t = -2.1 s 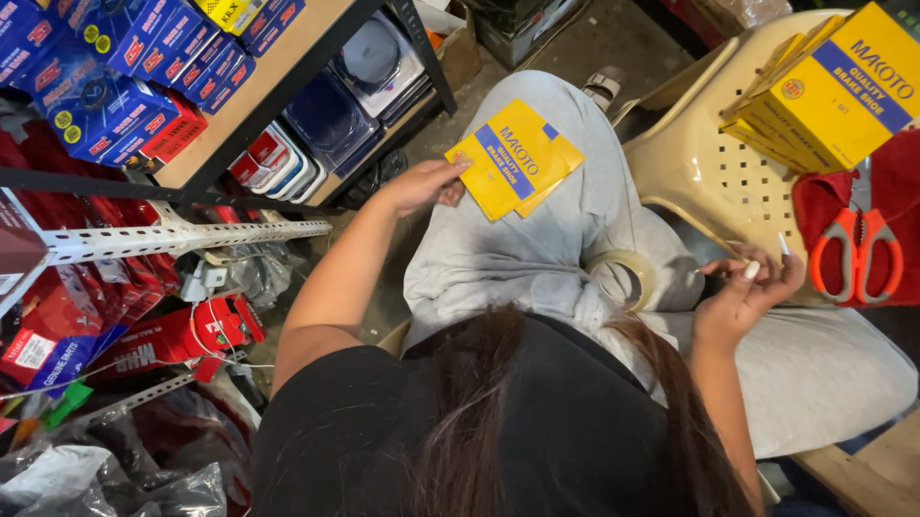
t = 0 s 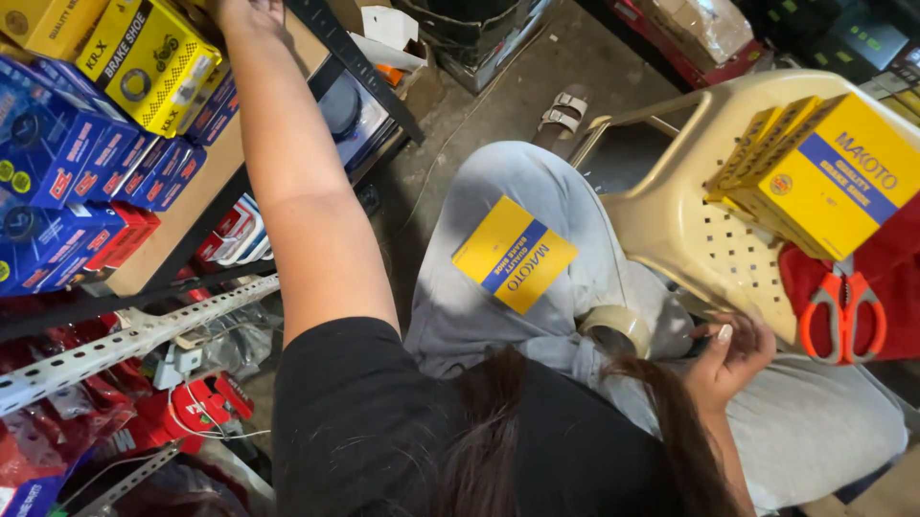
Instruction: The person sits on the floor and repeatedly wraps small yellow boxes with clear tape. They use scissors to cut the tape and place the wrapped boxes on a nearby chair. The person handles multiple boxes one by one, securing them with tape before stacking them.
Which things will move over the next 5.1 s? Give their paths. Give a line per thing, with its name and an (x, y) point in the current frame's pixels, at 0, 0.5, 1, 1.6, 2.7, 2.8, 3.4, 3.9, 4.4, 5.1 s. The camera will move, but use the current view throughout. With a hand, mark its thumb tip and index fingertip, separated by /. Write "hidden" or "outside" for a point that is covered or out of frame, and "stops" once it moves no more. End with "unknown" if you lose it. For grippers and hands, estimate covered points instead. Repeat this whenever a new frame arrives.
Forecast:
yellow Makoto brake shoe box: (513, 256) (513, 256) (513, 256) (499, 239) (581, 289) (569, 301) (565, 318) (544, 307) (565, 310) (688, 343)
strip of clear tape: hidden hidden hidden (738, 318) (734, 329) (731, 327) (731, 328) (731, 327) (727, 321) (854, 368)
right hand: (722, 335)/(756, 320) (726, 334)/(751, 321) (720, 339)/(744, 325) (722, 348)/(752, 333) (720, 352)/(750, 341) (719, 353)/(750, 340) (720, 352)/(751, 340) (712, 348)/(749, 341) (682, 350)/(739, 333) (663, 396)/(838, 360)

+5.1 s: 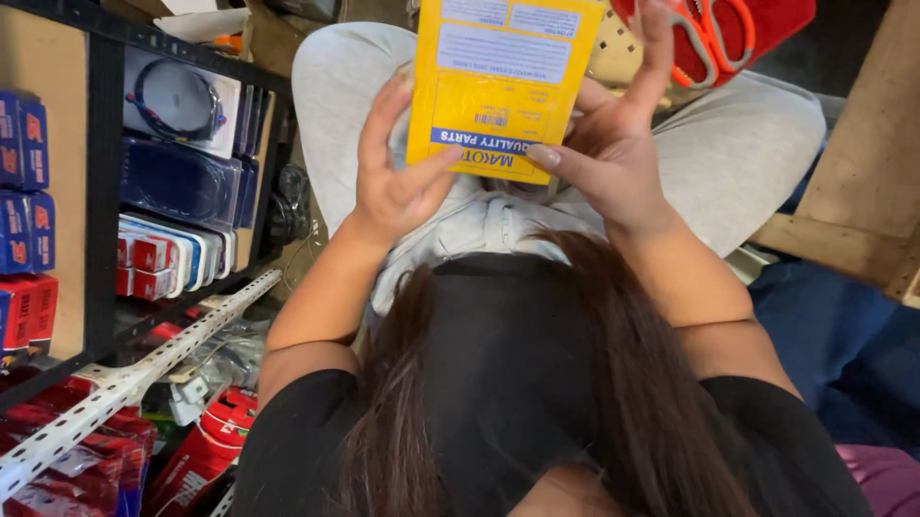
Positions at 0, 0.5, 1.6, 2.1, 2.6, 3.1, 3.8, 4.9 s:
yellow Makoto brake shoe box: (499, 83) (512, 111) (508, 99) (538, 136) (531, 151) (493, 129) (485, 106) (309, 160)
strip of clear tape: (661, 11) (715, 42) (593, 231) (733, 68) (760, 166) (785, 12) (719, 28) (597, 45)
left hand: (463, 154)/(460, 145) (450, 152)/(456, 149) (462, 180)/(414, 109) (480, 195)/(472, 143) (488, 193)/(481, 169) (435, 141)/(420, 93) (428, 115)/(442, 80) (283, 188)/(271, 174)
right hand: (531, 161)/(651, 17) (531, 159)/(581, 89) (555, 149)/(610, 211) (547, 148)/(665, 77) (566, 142)/(744, 142) (566, 161)/(739, 48) (540, 159)/(693, 57) (548, 133)/(609, 57)

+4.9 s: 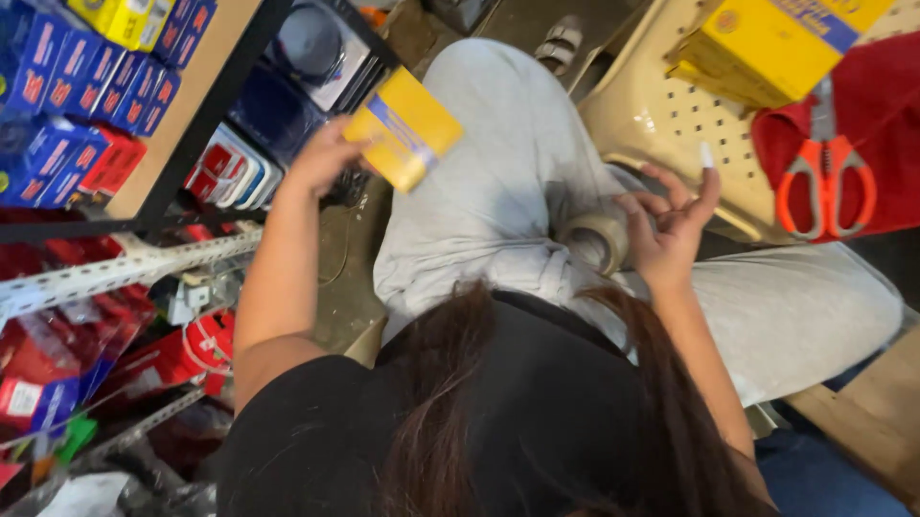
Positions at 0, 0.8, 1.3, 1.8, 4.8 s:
yellow Makoto brake shoe box: (402, 129) (204, 13) hidden hidden hidden
left hand: (369, 141)/(364, 125) outside unknown
right hand: (625, 207)/(713, 169) (644, 199)/(714, 162) (643, 196)/(683, 154) (645, 200)/(684, 160) (748, 244)/(811, 241)

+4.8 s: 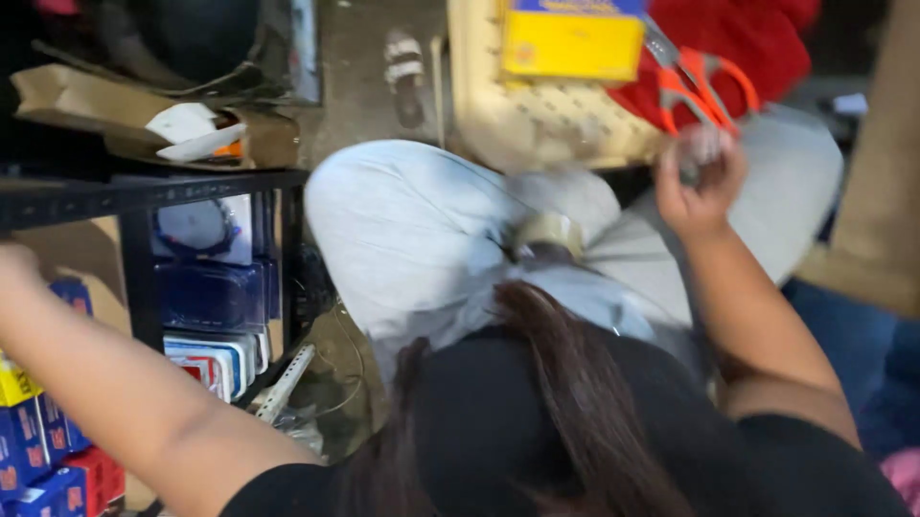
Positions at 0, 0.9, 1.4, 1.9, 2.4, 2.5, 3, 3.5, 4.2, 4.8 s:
yellow Makoto brake shoe box: (574, 26) (563, 5) (551, 92) (536, 131) (582, 164) (583, 167) (574, 162) (555, 174) (535, 207) (525, 200)
strip of clear tape: hidden (689, 116) (687, 99) (687, 99) (705, 111) (704, 110) (699, 118) (680, 141) (582, 160) (520, 203)
right hand: (668, 162)/(714, 139) (651, 156)/(714, 115) (620, 159)/(711, 100) (629, 156)/(720, 104) (611, 206)/(730, 123) (610, 202)/(724, 115) (614, 210)/(726, 119) (597, 236)/(707, 154) (570, 218)/(582, 154) (547, 212)/(538, 210)

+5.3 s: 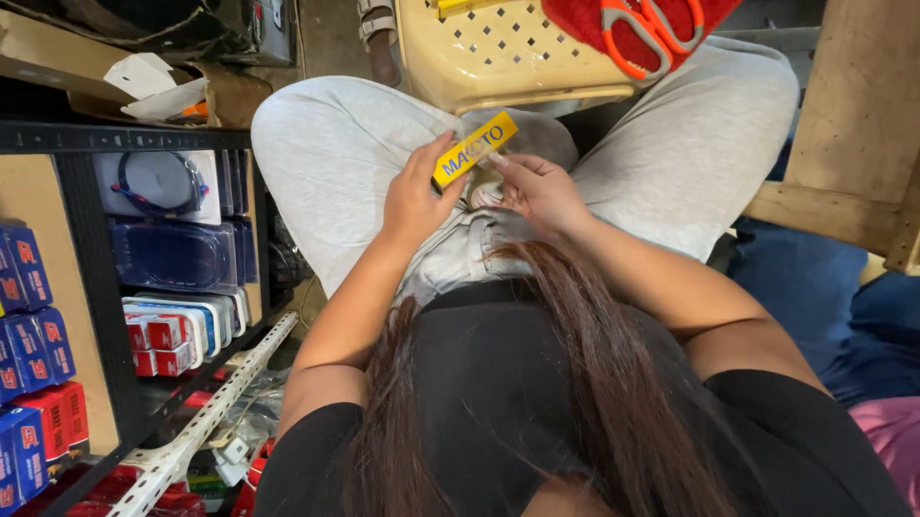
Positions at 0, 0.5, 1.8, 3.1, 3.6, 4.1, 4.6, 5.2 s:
strip of clear tape: (477, 151) (478, 154) (469, 174) (475, 180) (470, 182) (486, 189) (498, 195) (521, 229)
left hand: (465, 176)/(450, 136) (465, 177)/(452, 136) (446, 177)/(454, 159) (464, 195)/(459, 184) (457, 183)/(455, 157) (458, 188)/(474, 188) (470, 205)/(485, 201) (485, 220)/(499, 197)
right hand: (503, 160)/(499, 161) (499, 165)/(496, 165) (495, 176)/(491, 168) (504, 175)/(495, 172) (507, 182)/(495, 184) (507, 196)/(507, 178) (504, 213)/(528, 199) (545, 221)/(562, 237)

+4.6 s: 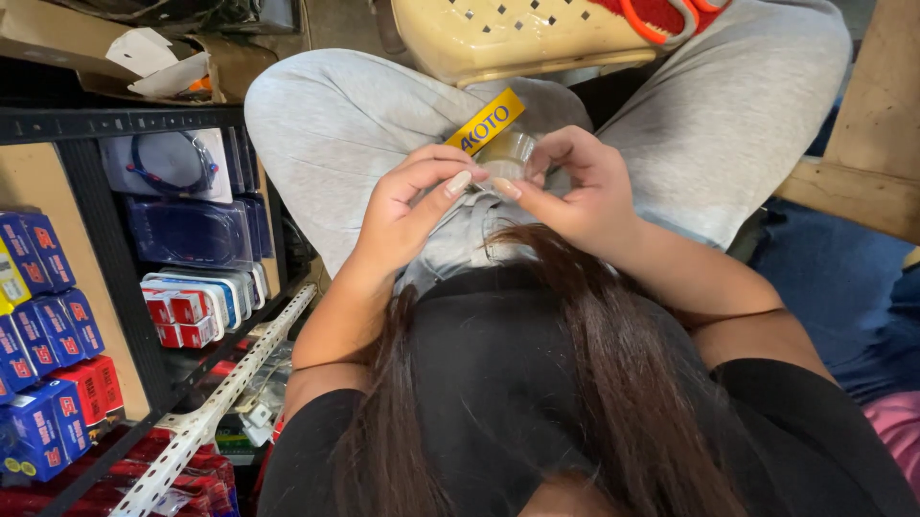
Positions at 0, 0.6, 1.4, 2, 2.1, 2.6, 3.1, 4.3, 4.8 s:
strip of clear tape: (496, 169) (516, 211) (515, 221) (516, 222) (516, 222) (506, 222) (502, 215) (508, 178) (492, 154)
left hand: (464, 183)/(482, 177) (476, 202)/(491, 176) (475, 227)/(489, 210) (479, 234)/(494, 214) (479, 235)/(495, 214) (477, 228)/(480, 218) (469, 211)/(470, 204) (496, 193)/(496, 180) (482, 142)/(477, 140)
right hand: (504, 189)/(530, 173) (545, 201)/(562, 220) (527, 201)/(555, 231) (519, 208)/(552, 236) (521, 209)/(553, 235) (522, 204)/(545, 233) (538, 202)/(542, 226) (526, 191)/(534, 177) (515, 161)/(508, 165)

